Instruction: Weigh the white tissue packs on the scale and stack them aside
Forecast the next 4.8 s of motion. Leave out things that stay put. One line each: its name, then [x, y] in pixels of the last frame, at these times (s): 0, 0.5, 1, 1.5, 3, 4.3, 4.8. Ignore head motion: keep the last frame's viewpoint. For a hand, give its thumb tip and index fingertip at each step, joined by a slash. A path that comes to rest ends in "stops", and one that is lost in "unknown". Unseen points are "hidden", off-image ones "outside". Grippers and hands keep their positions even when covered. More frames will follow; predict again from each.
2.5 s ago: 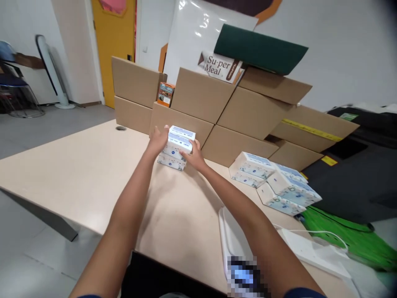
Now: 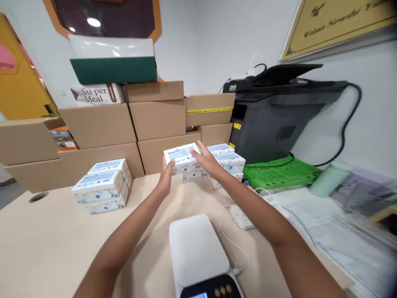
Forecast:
white Manhua tissue pack: [182, 157] [198, 233] [201, 226] [201, 226] [201, 226] [201, 226] [147, 241]
left hand: [173, 158]/[173, 154] [180, 242]/[176, 215] unknown
right hand: [187, 149]/[196, 140] [225, 237]/[221, 206] [243, 192]/[227, 175] [235, 195]/[215, 201] [238, 200]/[217, 190] [246, 199]/[224, 189] [171, 235]/[174, 193]

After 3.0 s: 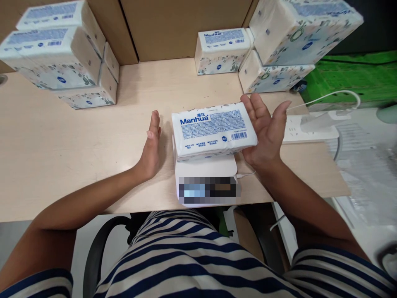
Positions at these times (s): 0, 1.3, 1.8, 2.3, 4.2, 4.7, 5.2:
white Manhua tissue pack: [213, 131] [213, 131] [119, 145] [67, 128] [61, 114] stops
white Manhua tissue pack: [222, 51] [222, 51] [222, 51] [222, 51] [222, 51] [183, 25] [207, 137]
left hand: [142, 133]/[157, 106] [142, 128]/[152, 103] [50, 184]/[49, 115] [36, 127]/[41, 122] unknown
right hand: [291, 97]/[245, 85] [303, 98]/[256, 86] [160, 141]/[172, 74] [86, 138]/[80, 116] [187, 17]/[193, 10] outside/[200, 3] [267, 128]/[241, 107]

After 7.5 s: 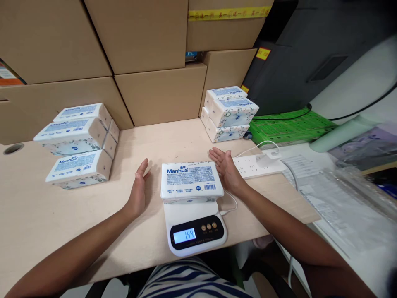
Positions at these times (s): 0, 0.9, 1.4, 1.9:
white Manhua tissue pack: [191, 181] [191, 181] [12, 160] [68, 168]
left hand: [135, 173]/[147, 159] [153, 191]/[152, 168] outside [16, 169]/[29, 167]
right hand: [230, 147]/[209, 146] [283, 185]/[260, 166] outside/[13, 127] [75, 181]/[81, 142]

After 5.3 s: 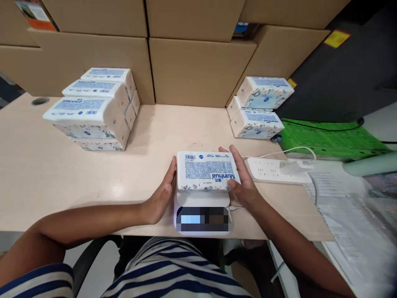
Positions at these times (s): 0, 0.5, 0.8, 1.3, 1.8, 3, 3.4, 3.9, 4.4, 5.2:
white Manhua tissue pack: [207, 171] [210, 174] [211, 173] [211, 172] [211, 172] [203, 170] [151, 119] [147, 111] [147, 106] [147, 105]
right hand: [227, 179]/[229, 145] [231, 185]/[230, 148] [255, 188]/[237, 144] [297, 151]/[252, 134] [294, 150]/[250, 140] [220, 179]/[228, 156] [160, 129]/[159, 107] [146, 119]/[151, 108] [144, 115]/[150, 106] [146, 116]/[149, 107]

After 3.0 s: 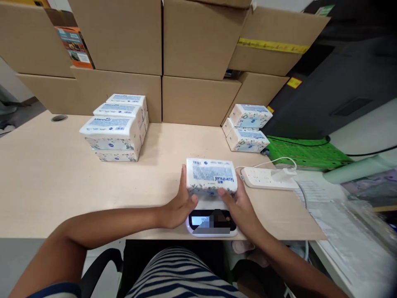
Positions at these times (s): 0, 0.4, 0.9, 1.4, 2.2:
white Manhua tissue pack: [211, 176] [161, 134] [156, 128] [156, 124] [156, 123]
left hand: [194, 197]/[186, 161] [158, 141]/[141, 133] [171, 160]/[162, 147] [173, 161]/[169, 149] [174, 162]/[171, 149]
right hand: [227, 182]/[231, 165] [170, 143]/[169, 125] [156, 135]/[161, 126] stops

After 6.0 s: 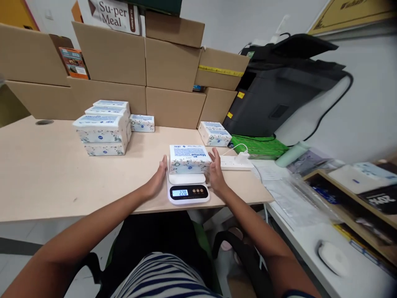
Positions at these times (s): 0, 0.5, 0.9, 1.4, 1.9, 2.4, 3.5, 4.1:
white Manhua tissue pack: [189, 158] [191, 156] [191, 156] [191, 156] [191, 156] [184, 153] [116, 104] [107, 98]
left hand: [158, 157]/[165, 151] [158, 145]/[158, 141] [157, 145]/[162, 144] [156, 144]/[164, 145] [154, 144]/[161, 140] [163, 153]/[162, 141] outside/[16, 42] [41, 65]/[61, 54]
right hand: [213, 161]/[213, 145] [214, 136]/[204, 133] [218, 149]/[202, 140] [224, 147]/[206, 136] [223, 146]/[205, 137] [211, 150]/[201, 144] [142, 117]/[146, 111] [158, 122]/[160, 116]

